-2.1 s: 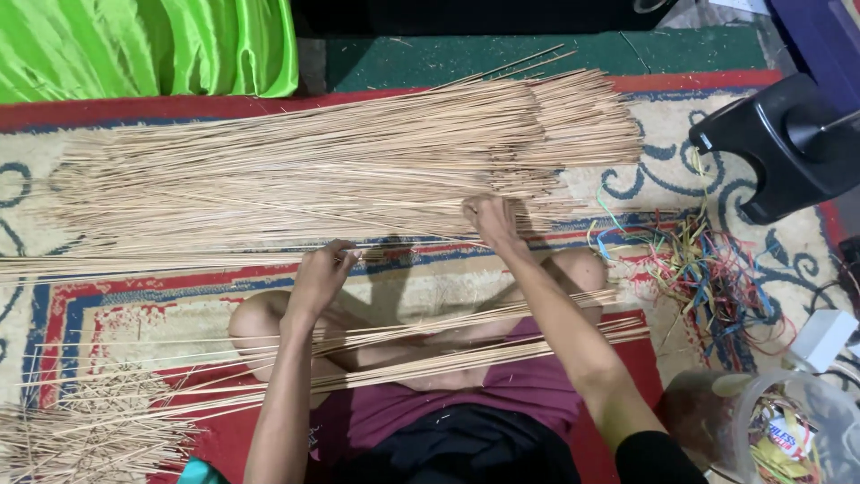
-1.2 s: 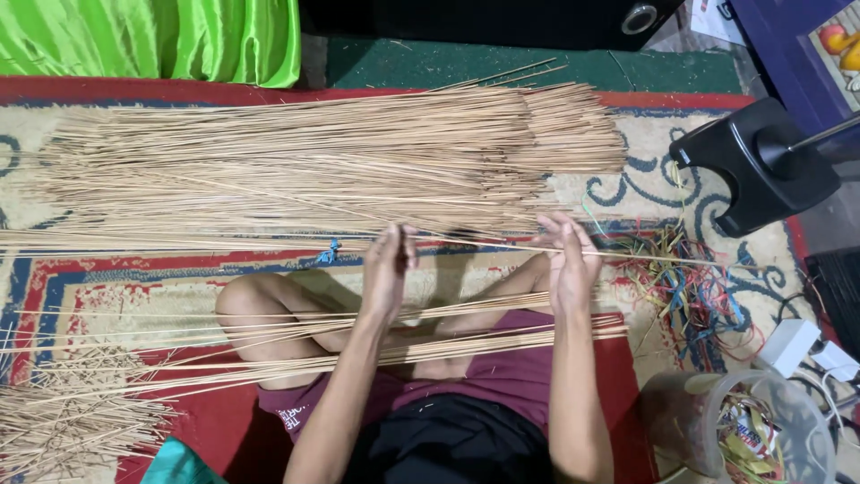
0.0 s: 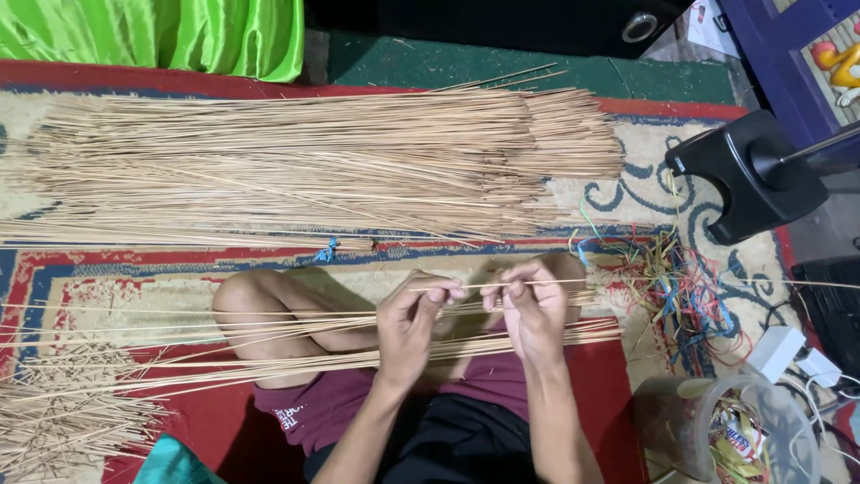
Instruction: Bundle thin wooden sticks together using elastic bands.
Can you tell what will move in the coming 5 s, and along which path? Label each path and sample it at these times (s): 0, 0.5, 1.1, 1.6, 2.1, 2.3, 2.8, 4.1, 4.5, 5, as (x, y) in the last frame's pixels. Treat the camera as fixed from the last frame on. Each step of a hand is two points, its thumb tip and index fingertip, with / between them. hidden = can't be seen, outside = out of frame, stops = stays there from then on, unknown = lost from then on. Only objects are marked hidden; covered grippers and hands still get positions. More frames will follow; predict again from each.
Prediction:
single thin wooden stick: (632, 280) (626, 279) (625, 307) (636, 300) (625, 296) (627, 293) (633, 281) (623, 314) (620, 313) (607, 320)
left hand: (440, 284)/(458, 284) (445, 309)/(453, 307) (430, 299)/(439, 302) (432, 299)/(448, 298) (467, 305)/(478, 299) (457, 302)/(463, 307) (452, 303)/(469, 292) (434, 290)/(439, 307) (440, 286)/(441, 300) (454, 291)/(455, 286)
right hand: (515, 281)/(506, 278) (537, 293)/(531, 297) (530, 308)/(527, 311) (537, 298)/(540, 305) (508, 303)/(511, 310) (507, 297)/(512, 306) (509, 292)/(516, 305) (498, 306)/(488, 310) (513, 310)/(491, 306) (504, 304)/(486, 301)

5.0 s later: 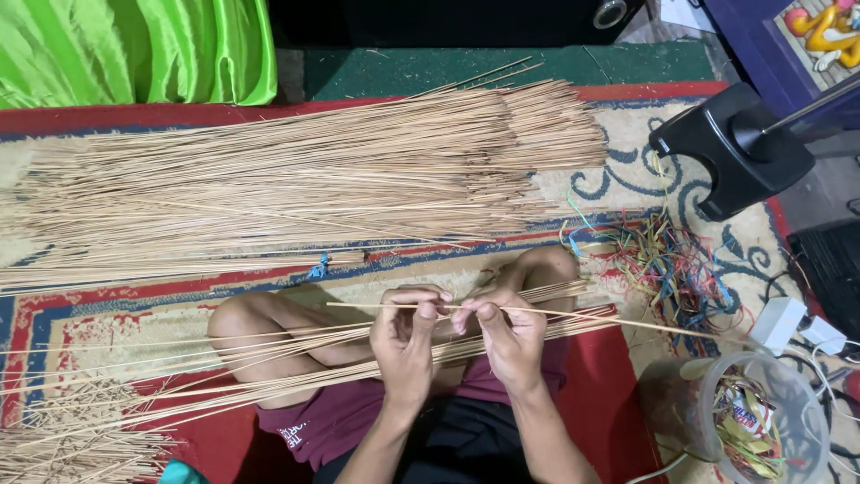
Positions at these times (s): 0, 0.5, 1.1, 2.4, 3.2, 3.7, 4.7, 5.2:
single thin wooden stick: (585, 317) (577, 301) (558, 315) (554, 318) (549, 282) (547, 297) (501, 308) (501, 307)
left hand: (431, 303)/(433, 297) (405, 295)/(400, 289) (359, 282)/(375, 282) (365, 291)/(374, 291) (452, 317)/(436, 258) (423, 290)/(430, 296) (416, 294)/(422, 310) (423, 305)/(432, 310)
right hand: (483, 310)/(466, 309) (497, 298)/(480, 297) (472, 312)/(460, 312) (458, 301)/(443, 309) (489, 277)/(480, 284) (477, 284)/(469, 275) (468, 302)/(458, 298) (470, 300)/(464, 299)

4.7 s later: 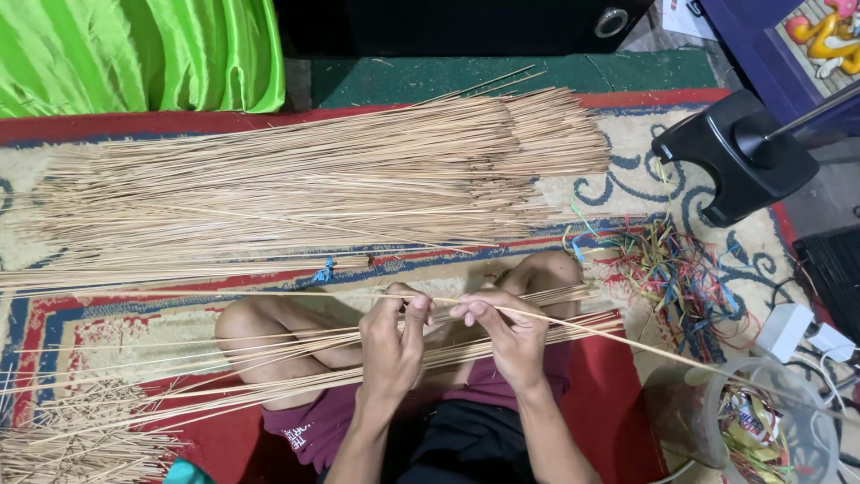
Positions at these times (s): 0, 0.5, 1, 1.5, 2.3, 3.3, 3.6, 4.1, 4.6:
single thin wooden stick: (504, 309) (504, 308) (494, 305) (512, 300) (562, 282) (569, 280) (573, 285) (574, 283) (549, 302)
left hand: (420, 296)/(427, 311) (428, 306)/(436, 312) (425, 306)/(433, 305) (423, 305)/(433, 301) (335, 294)/(350, 289) (334, 320)/(349, 313) (350, 310)/(363, 297) (395, 312)/(416, 310) (438, 314)/(452, 294)
right hand: (472, 304)/(462, 299) (474, 302)/(468, 301) (471, 305)/(462, 302) (473, 299)/(470, 298) (520, 278)/(515, 279) (527, 278)/(528, 281) (531, 283)/(529, 286) (512, 287)/(503, 289) (496, 304)/(487, 307)

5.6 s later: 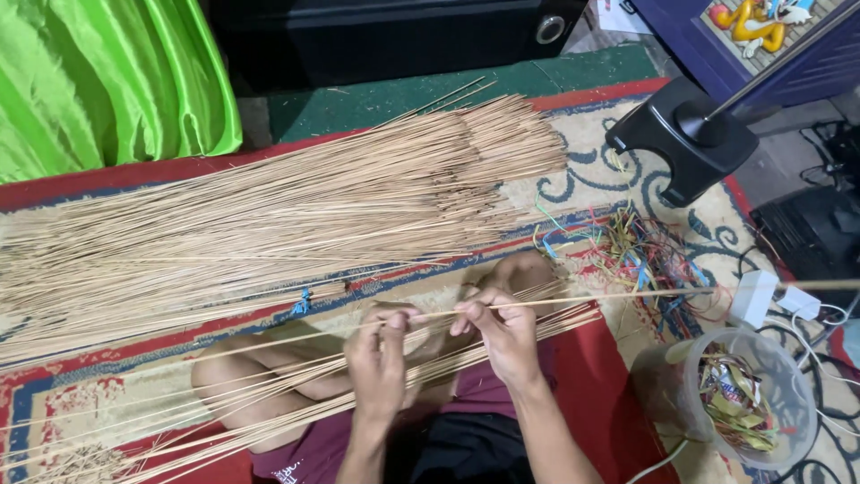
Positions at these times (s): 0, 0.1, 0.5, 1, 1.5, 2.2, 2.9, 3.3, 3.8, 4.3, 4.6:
single thin wooden stick: (484, 308) (471, 314) (490, 312) (415, 324) (386, 353) (405, 328) (410, 325) (401, 324) (374, 335) (381, 346) (396, 326)
left hand: (399, 317)/(414, 318) (395, 313)/(416, 303) (351, 325)/(372, 341) (391, 321)/(414, 343) (388, 344)/(413, 359) (391, 330)/(398, 328) (375, 329)/(391, 334) (368, 327)/(385, 322) (344, 333)/(366, 332) (415, 333)/(424, 334) (387, 325)/(394, 327)
right hand: (469, 308)/(458, 310) (452, 314)/(450, 318) (457, 316)/(455, 317) (456, 315)/(458, 326) (421, 344)/(425, 346) (459, 311)/(456, 286) (459, 319)/(437, 313) (458, 313)/(442, 311) (452, 336)/(446, 277) (461, 307)/(465, 317) (441, 325)/(439, 330)

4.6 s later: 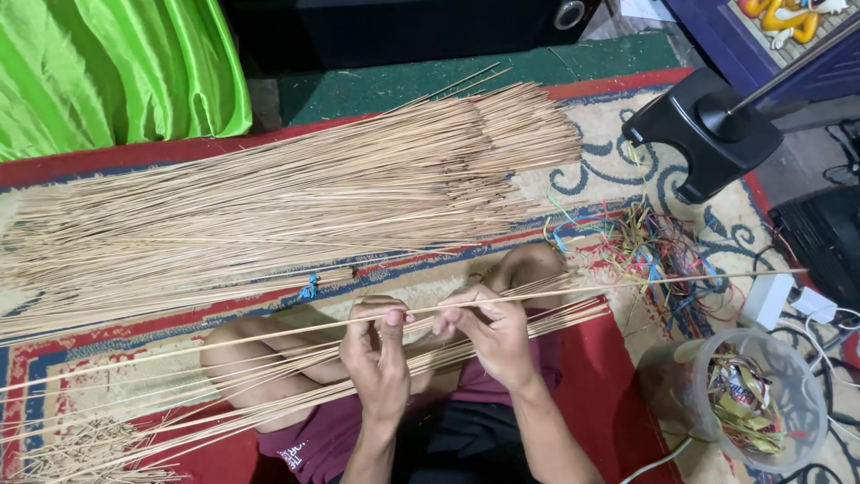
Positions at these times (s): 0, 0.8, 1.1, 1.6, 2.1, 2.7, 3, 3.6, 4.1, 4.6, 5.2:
single thin wooden stick: (403, 312) (387, 324) (382, 322) (366, 314) (361, 328) (366, 326) (370, 327) (380, 350) (363, 319) (355, 328) (360, 313)
left hand: (394, 311)/(401, 313) (422, 314)/(414, 315) (415, 311)/(404, 316) (375, 308)/(365, 313) (409, 312)/(403, 311) (406, 308)/(397, 314) (401, 311)/(390, 316) (436, 325)/(428, 326) (406, 305)/(399, 310) (417, 305)/(410, 305) (421, 298)/(402, 300)
right hand: (448, 313)/(445, 318) (449, 311)/(443, 314) (453, 311)/(444, 319) (507, 272)/(499, 299) (450, 286)/(453, 293) (448, 296)/(451, 301) (446, 297)/(448, 305) (490, 268)/(477, 303) (459, 294)/(452, 304) (465, 287)/(471, 294) (471, 277)/(478, 289)

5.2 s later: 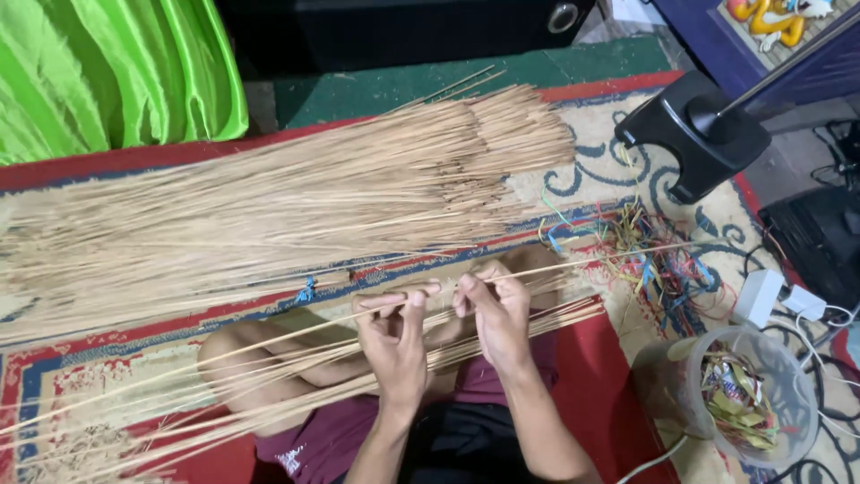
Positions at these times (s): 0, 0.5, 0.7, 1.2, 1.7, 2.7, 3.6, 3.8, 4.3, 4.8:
single thin wooden stick: (356, 316) (365, 305) (362, 304) (359, 307) (361, 294) (327, 317) (327, 315) (325, 308) (312, 313) (304, 316)
left hand: (416, 302)/(398, 303) (417, 292)/(375, 296) (402, 286)/(363, 299) (416, 296)/(383, 285) (397, 286)/(383, 282) (389, 301)/(380, 299) (399, 301)/(382, 302) (391, 298)/(373, 295) (388, 299)/(376, 299) (398, 298)/(392, 296)
right hand: (466, 280)/(473, 292) (469, 295)/(467, 296) (470, 293)/(452, 298) (476, 290)/(464, 292) (465, 303)/(451, 301) (476, 285)/(460, 282) (464, 289)/(464, 275) (472, 286)/(470, 279) (464, 288)/(462, 275) (484, 281)/(480, 269)

